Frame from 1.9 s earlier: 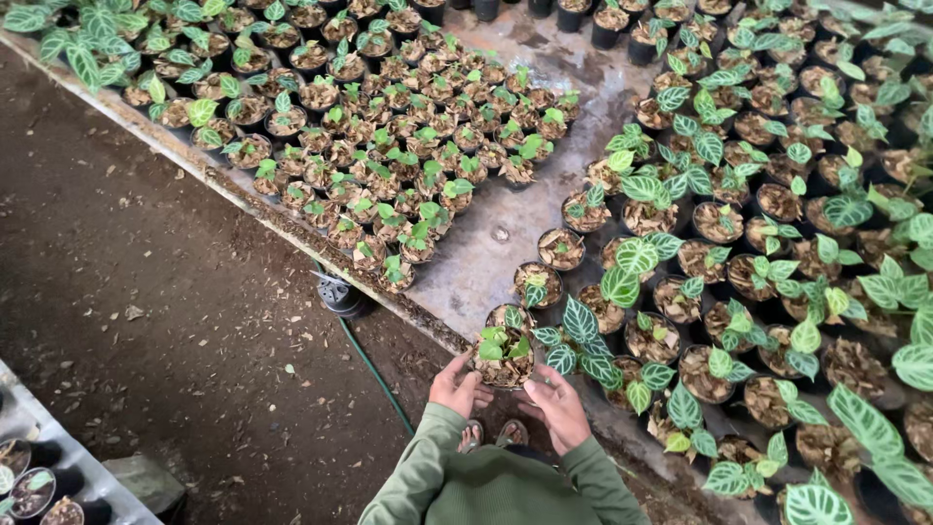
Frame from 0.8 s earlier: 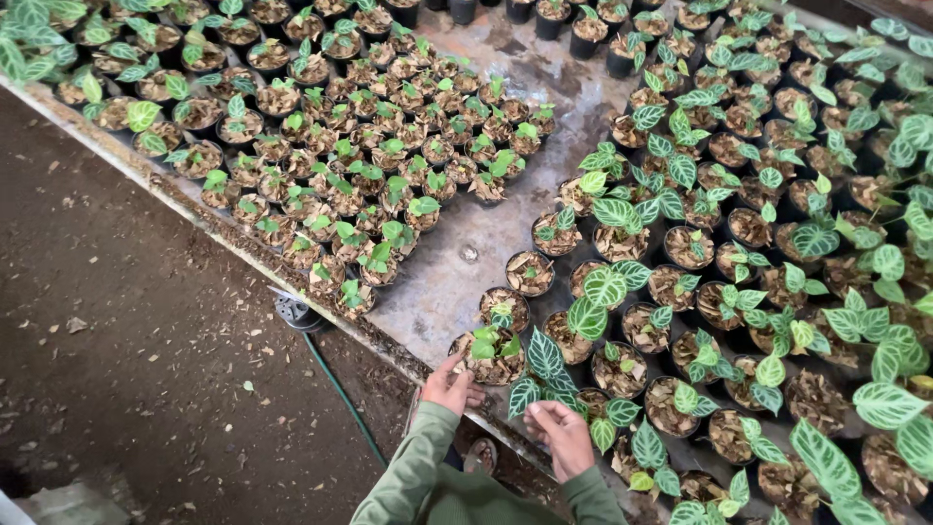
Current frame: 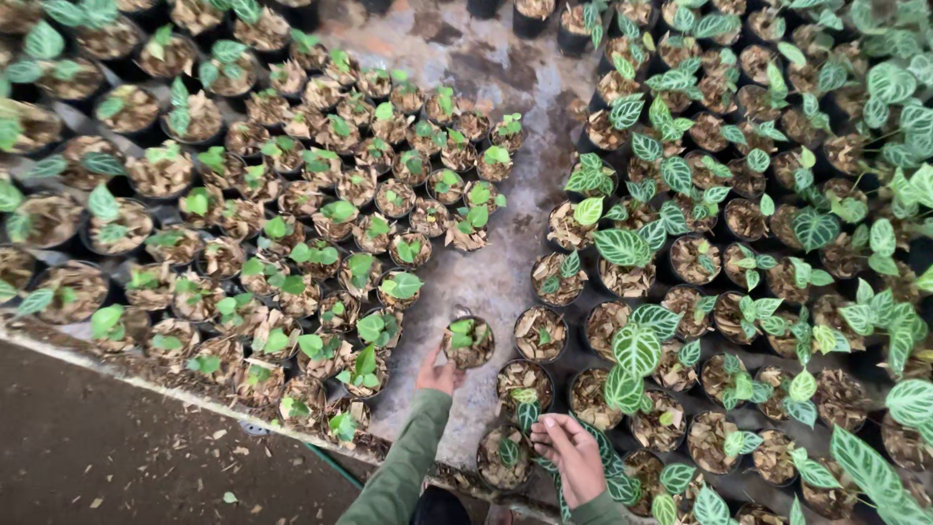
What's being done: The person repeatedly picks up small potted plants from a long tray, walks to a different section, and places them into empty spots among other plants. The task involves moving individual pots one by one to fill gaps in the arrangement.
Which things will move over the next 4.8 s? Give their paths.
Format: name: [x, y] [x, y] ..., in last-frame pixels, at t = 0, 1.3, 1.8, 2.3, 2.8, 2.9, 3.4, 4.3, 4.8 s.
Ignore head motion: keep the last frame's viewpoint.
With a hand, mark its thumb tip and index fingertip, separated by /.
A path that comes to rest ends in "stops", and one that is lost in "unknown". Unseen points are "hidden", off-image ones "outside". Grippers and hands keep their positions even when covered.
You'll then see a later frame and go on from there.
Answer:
small black pot with green seedling: [468, 343] [455, 241] [473, 256] [473, 256] [473, 256] [473, 256] [473, 256] hidden hidden
left hand: [454, 357]/[441, 335] [447, 267]/[432, 262] [468, 319]/[471, 325] [531, 407]/[531, 408] [633, 495]/[631, 492] outside outside outside outside
right hand: [551, 422]/[541, 420] [572, 360]/[563, 361] [580, 380]/[571, 379] [621, 465]/[608, 460] outside outside outside outside outside

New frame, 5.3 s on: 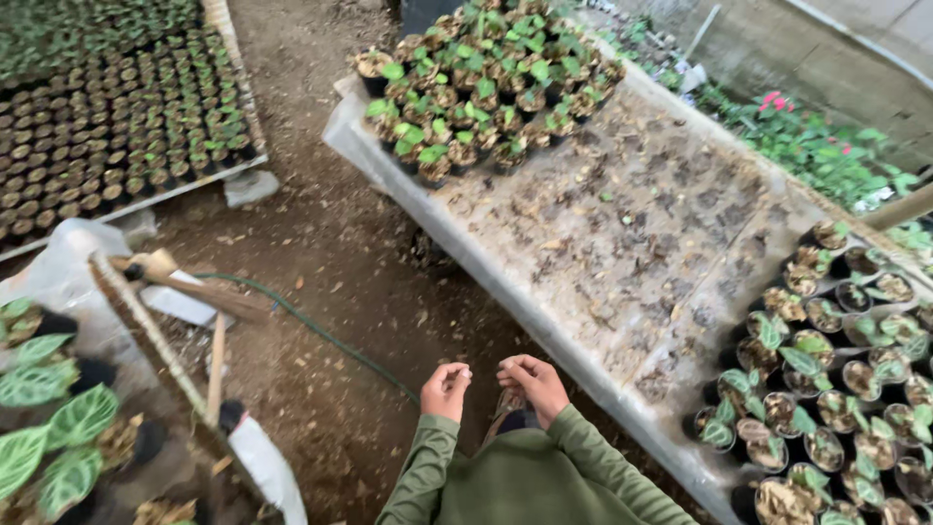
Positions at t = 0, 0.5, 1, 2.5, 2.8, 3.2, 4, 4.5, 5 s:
small black pot with green seedling: [509, 153] [509, 153] [509, 153] [492, 160] [493, 164] [494, 166] [543, 219] [604, 299] [657, 403]
left hand: [466, 372]/[465, 368] [518, 307]/[520, 305] [524, 260]/[526, 261] [489, 171]/[476, 169] [489, 174]/[475, 175] [488, 176]/[477, 175] [529, 223]/[532, 213] [584, 296]/[596, 290] [629, 385]/[644, 379]
right hand: [511, 364]/[504, 367] [559, 300]/[552, 304] [574, 267]/[567, 272] [563, 229]/[560, 234] [565, 228]/[562, 233] [562, 225]/[560, 230] [570, 250]/[569, 252] [611, 329]/[618, 330] [656, 432]/[660, 434]

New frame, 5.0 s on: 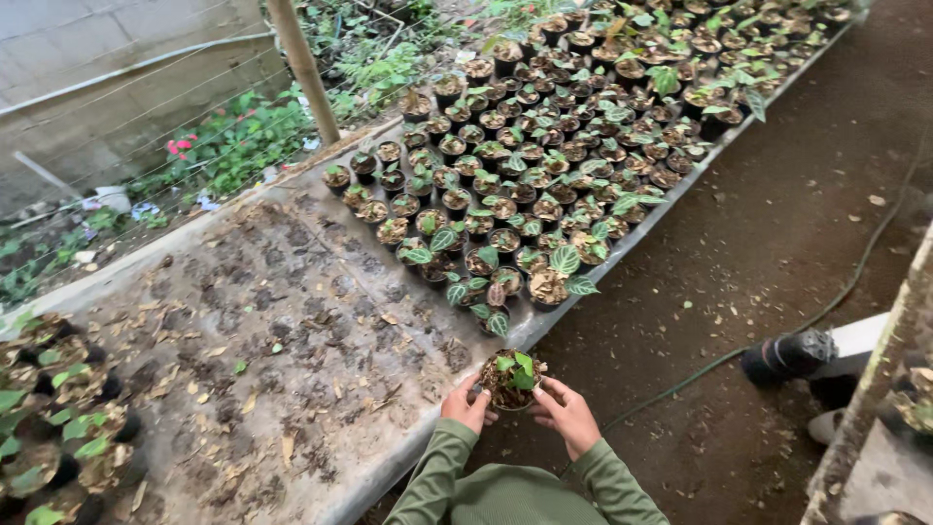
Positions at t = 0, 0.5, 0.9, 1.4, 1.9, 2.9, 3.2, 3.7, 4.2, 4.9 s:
small black pot with green seedling: [510, 379] [578, 368] [587, 347] [581, 284] [610, 252] [777, 290] [865, 323] outside outside outside
left hand: [486, 393]/[479, 373] [539, 382]/[535, 359] [549, 363]/[552, 343] [554, 313]/[564, 299] [577, 290]/[587, 282] [690, 309]/[676, 314] [766, 339]/[769, 346] [877, 388]/[874, 395] [932, 408]/[928, 414] outside
right hand: [539, 391]/[536, 380] [594, 390]/[595, 375] [600, 381]/[608, 370] [589, 345]/[604, 342] [609, 325]/[625, 331] [742, 367]/[756, 380] [807, 399]/[820, 410] outside outside outside

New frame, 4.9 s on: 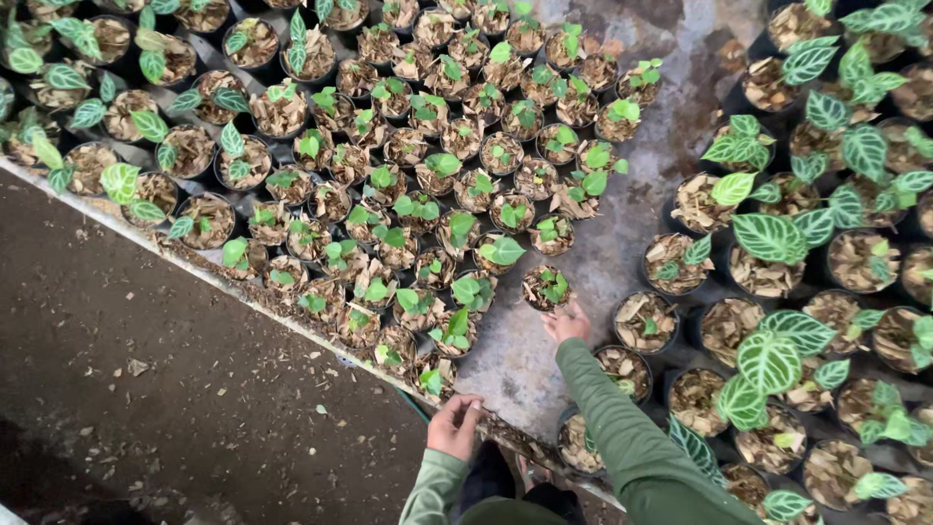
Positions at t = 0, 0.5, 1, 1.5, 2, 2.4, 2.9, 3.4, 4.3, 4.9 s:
small black pot with green seedling: [545, 287] [542, 275] [506, 286] [506, 286] [506, 286] [506, 286] [506, 286] [506, 286] hidden hidden
left hand: [476, 405]/[480, 403] [479, 388]/[482, 386] [482, 384]/[485, 382] [482, 398]/[485, 393] [475, 471]/[477, 463] outside outside outside outside outside
right hand: [556, 303]/[571, 293] [553, 292]/[566, 282] [546, 307]/[554, 298] [506, 368]/[506, 368] [498, 448]/[493, 451] [485, 506]/[478, 504] outside outside outside outside

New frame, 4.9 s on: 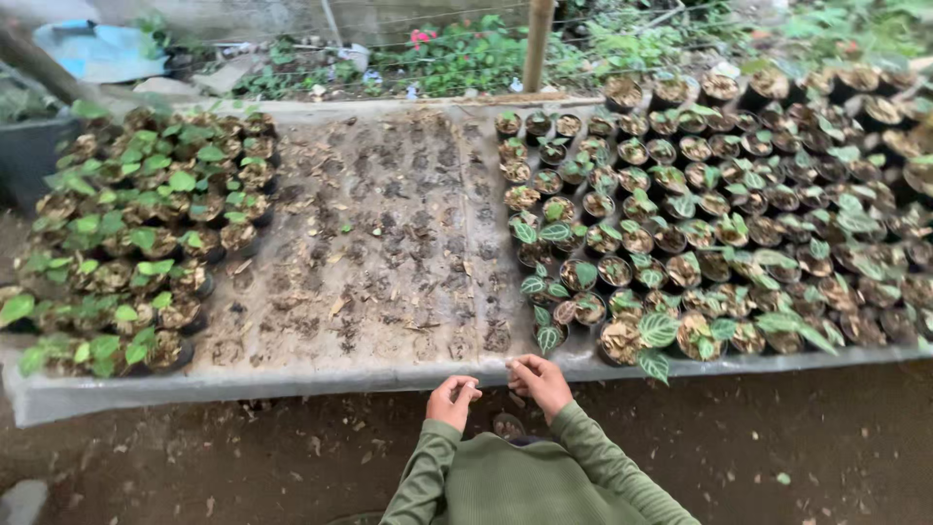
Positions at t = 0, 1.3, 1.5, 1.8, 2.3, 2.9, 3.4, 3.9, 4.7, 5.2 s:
small seedling pot heaped with wood chips: [238, 236] [238, 236] [238, 236] [238, 236] [238, 236] [238, 236] [238, 236] [238, 236] [247, 250] [263, 263]
left hand: [469, 384]/[473, 383] [293, 409]/[298, 405] [269, 418]/[273, 415] [268, 398]/[273, 395] [294, 338]/[300, 341] [283, 299]/[288, 301] [217, 270]/[222, 270] [221, 243]/[218, 247] [237, 252]/[234, 257] [248, 264]/[245, 267]
right hand: [516, 364]/[511, 368] [325, 346]/[325, 351] [306, 349]/[307, 354] [303, 339]/[302, 344] [327, 303]/[326, 305] [315, 278]/[317, 279] [261, 265]/[262, 267] [274, 263]/[276, 267] [286, 265]/[287, 268] [283, 266]/[284, 268]

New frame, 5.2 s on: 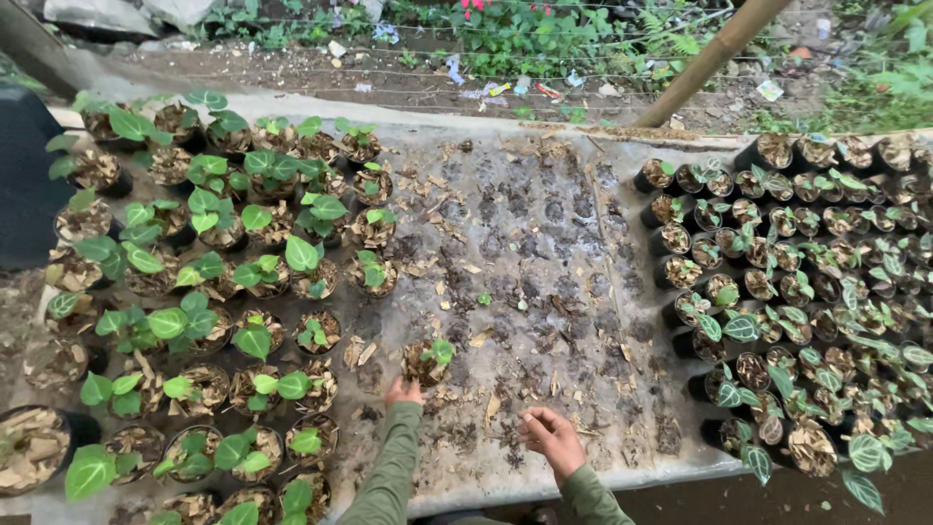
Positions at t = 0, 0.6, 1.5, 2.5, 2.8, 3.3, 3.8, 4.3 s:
small seedling pot heaped with wood chips: [424, 362] [556, 419] outside outside outside outside outside outside
left hand: [418, 374]/[399, 366] [543, 422]/[525, 397] outside outside outside outside outside outside
right hand: [530, 420]/[523, 417] [614, 461]/[605, 453] outside outside outside outside outside outside

